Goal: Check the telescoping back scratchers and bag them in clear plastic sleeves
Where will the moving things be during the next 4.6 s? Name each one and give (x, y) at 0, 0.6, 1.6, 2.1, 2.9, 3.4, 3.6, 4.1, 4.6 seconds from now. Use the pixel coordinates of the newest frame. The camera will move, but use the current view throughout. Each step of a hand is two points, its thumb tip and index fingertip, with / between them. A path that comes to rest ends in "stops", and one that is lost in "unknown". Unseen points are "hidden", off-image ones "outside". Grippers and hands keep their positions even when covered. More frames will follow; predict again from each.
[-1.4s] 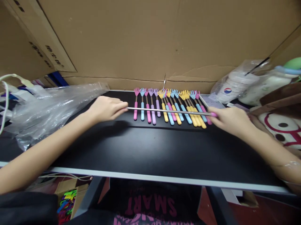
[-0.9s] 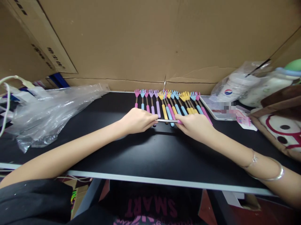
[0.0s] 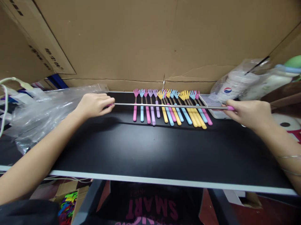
pink telescoping back scratcher: (172, 106) (169, 109) (169, 121) (170, 109) (172, 112) (173, 120) (171, 120) (171, 111) (172, 112)
left hand: (112, 103)/(108, 106) (116, 106)/(107, 110) (156, 123)/(147, 123) (131, 107)/(122, 109) (130, 110)/(121, 113) (161, 120)/(150, 121) (157, 120)/(147, 121) (115, 108)/(108, 110) (118, 111)/(111, 114)
right hand: (226, 108)/(233, 110) (219, 112)/(228, 115) (180, 121)/(182, 122) (207, 112)/(212, 116) (208, 114)/(214, 118) (181, 121)/(184, 124) (183, 120)/(187, 123) (218, 116)/(225, 118) (221, 116)/(227, 117)

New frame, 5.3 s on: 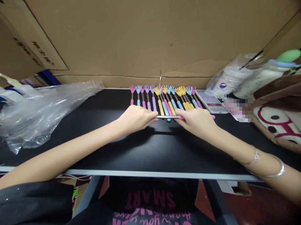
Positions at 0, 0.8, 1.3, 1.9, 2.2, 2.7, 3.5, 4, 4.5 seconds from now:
pink telescoping back scratcher: (169, 117) (168, 103) (166, 105) (167, 118) (167, 117) (166, 110) (167, 106) (165, 118) (168, 123)
left hand: (157, 118)/(148, 119) (121, 102)/(115, 104) (115, 105)/(107, 107) (145, 119)/(135, 121) (153, 119)/(143, 120) (138, 111)/(130, 111) (123, 107)/(115, 109) (142, 118)/(133, 120) (155, 124)/(149, 123)
right hand: (177, 116)/(180, 119) (209, 106)/(214, 108) (212, 109)/(218, 111) (186, 118)/(188, 120) (177, 116)/(179, 117) (189, 111)/(192, 113) (204, 110)/(207, 115) (185, 118)/(187, 121) (177, 123)/(177, 123)

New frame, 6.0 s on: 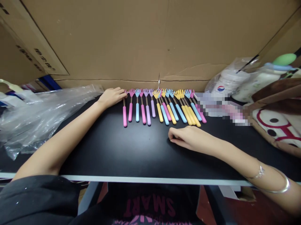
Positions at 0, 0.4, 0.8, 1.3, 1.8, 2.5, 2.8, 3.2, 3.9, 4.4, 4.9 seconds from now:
pink telescoping back scratcher: (125, 109) (125, 106) (125, 106) (126, 106) (129, 105) (124, 105) (117, 105) (102, 106) (97, 105) stops
bunch of colorful back scratchers: (164, 107) (164, 107) (164, 107) (164, 107) (161, 108) (149, 108) (142, 108) (129, 108) (124, 108) (122, 106) (122, 106)
pink telescoping back scratcher: (198, 107) (198, 107) (198, 107) (198, 106) (193, 107) (176, 107) (168, 107) (154, 106) (149, 106) stops
left hand: (124, 97)/(125, 98) (124, 97)/(126, 97) (132, 110)/(133, 103) (134, 115)/(134, 103) (135, 117)/(139, 107) (133, 116)/(135, 106) (130, 114)/(132, 104) (121, 116)/(123, 102) (121, 114)/(120, 100) (148, 141)/(158, 130) (148, 141)/(158, 133)
right hand: (173, 139)/(173, 141) (174, 139)/(173, 142) (178, 122)/(177, 122) (182, 114)/(181, 105) (175, 115)/(173, 106) (157, 117)/(156, 107) (148, 117)/(148, 107) (132, 116)/(135, 107) (131, 110)/(130, 106) (163, 120)/(160, 111) (167, 126)/(162, 116)

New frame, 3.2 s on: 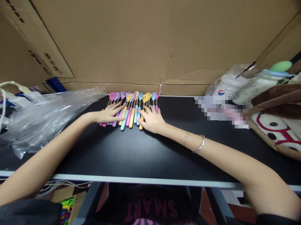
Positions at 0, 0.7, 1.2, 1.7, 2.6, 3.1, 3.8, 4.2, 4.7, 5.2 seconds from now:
bunch of colorful back scratchers: (132, 111) (127, 110) (125, 108) stops
pink telescoping back scratcher: (157, 109) (151, 108) stops
clear plastic sleeve: hidden hidden hidden hidden hidden hidden (69, 94) (73, 97) (52, 42) (131, 102)
left hand: (124, 118)/(126, 104) (124, 115)/(123, 102) (151, 142)/(160, 132) (151, 142)/(160, 135) (147, 138)/(156, 134) (96, 90)/(96, 81) (82, 91)/(84, 88) (84, 97)/(84, 96) (66, 49)/(66, 38) (129, 98)/(126, 93)
right hand: (135, 118)/(138, 110) (135, 113)/(133, 108) (165, 122)/(162, 114) (169, 128)/(164, 119) (170, 129)/(164, 119) (170, 129)/(164, 120) (170, 129)/(165, 120) (170, 129)/(165, 119) (170, 129)/(165, 120) (167, 131)/(163, 115)

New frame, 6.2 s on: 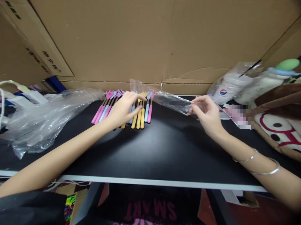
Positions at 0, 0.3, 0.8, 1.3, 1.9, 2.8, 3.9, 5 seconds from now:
pink telescoping back scratcher: (101, 107) (101, 107) (94, 107) (89, 107) stops
bunch of colorful back scratchers: (124, 109) (124, 108) (118, 108) (115, 108) (112, 109) stops
pink telescoping back scratcher: (151, 107) (151, 107) (143, 107) (138, 107) stops
clear plastic sleeve: (161, 98) (167, 95) (162, 101) (160, 105) (150, 117) (148, 123) (143, 128) (141, 129)
left hand: (142, 106)/(145, 103) (158, 111)/(156, 102) (145, 109)/(148, 102) (141, 107)/(142, 101) (139, 97)/(142, 97) (135, 83)/(140, 86) (161, 135)/(162, 123) (162, 139)/(164, 128)
right hand: (190, 104)/(194, 103) (195, 101)/(199, 100) (191, 104)/(194, 102) (189, 110)/(186, 111) (179, 122)/(178, 127) (180, 118)/(181, 123) (208, 99)/(205, 99) (151, 106)/(146, 103)

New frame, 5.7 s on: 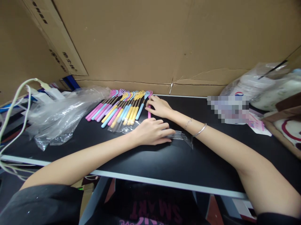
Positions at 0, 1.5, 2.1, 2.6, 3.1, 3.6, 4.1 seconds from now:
pink telescoping back scratcher: (150, 106) (193, 106) (194, 111) (199, 106) (202, 112) (203, 117) (201, 121)
clear plastic sleeve: (151, 131) (152, 130) (152, 130) (148, 119) (146, 118) (148, 115) (148, 115)
left hand: (172, 140)/(172, 132) (148, 108)/(151, 106) (173, 140)/(175, 125) (167, 125)/(169, 120) (163, 122)/(161, 119) (160, 117)/(157, 118) (160, 118)/(157, 119)
right hand: (146, 108)/(148, 109) (196, 111)/(193, 110) (192, 111)/(193, 108) (198, 109)/(196, 106) (203, 113)/(200, 111) (204, 119)/(201, 117) (203, 124)/(199, 123)

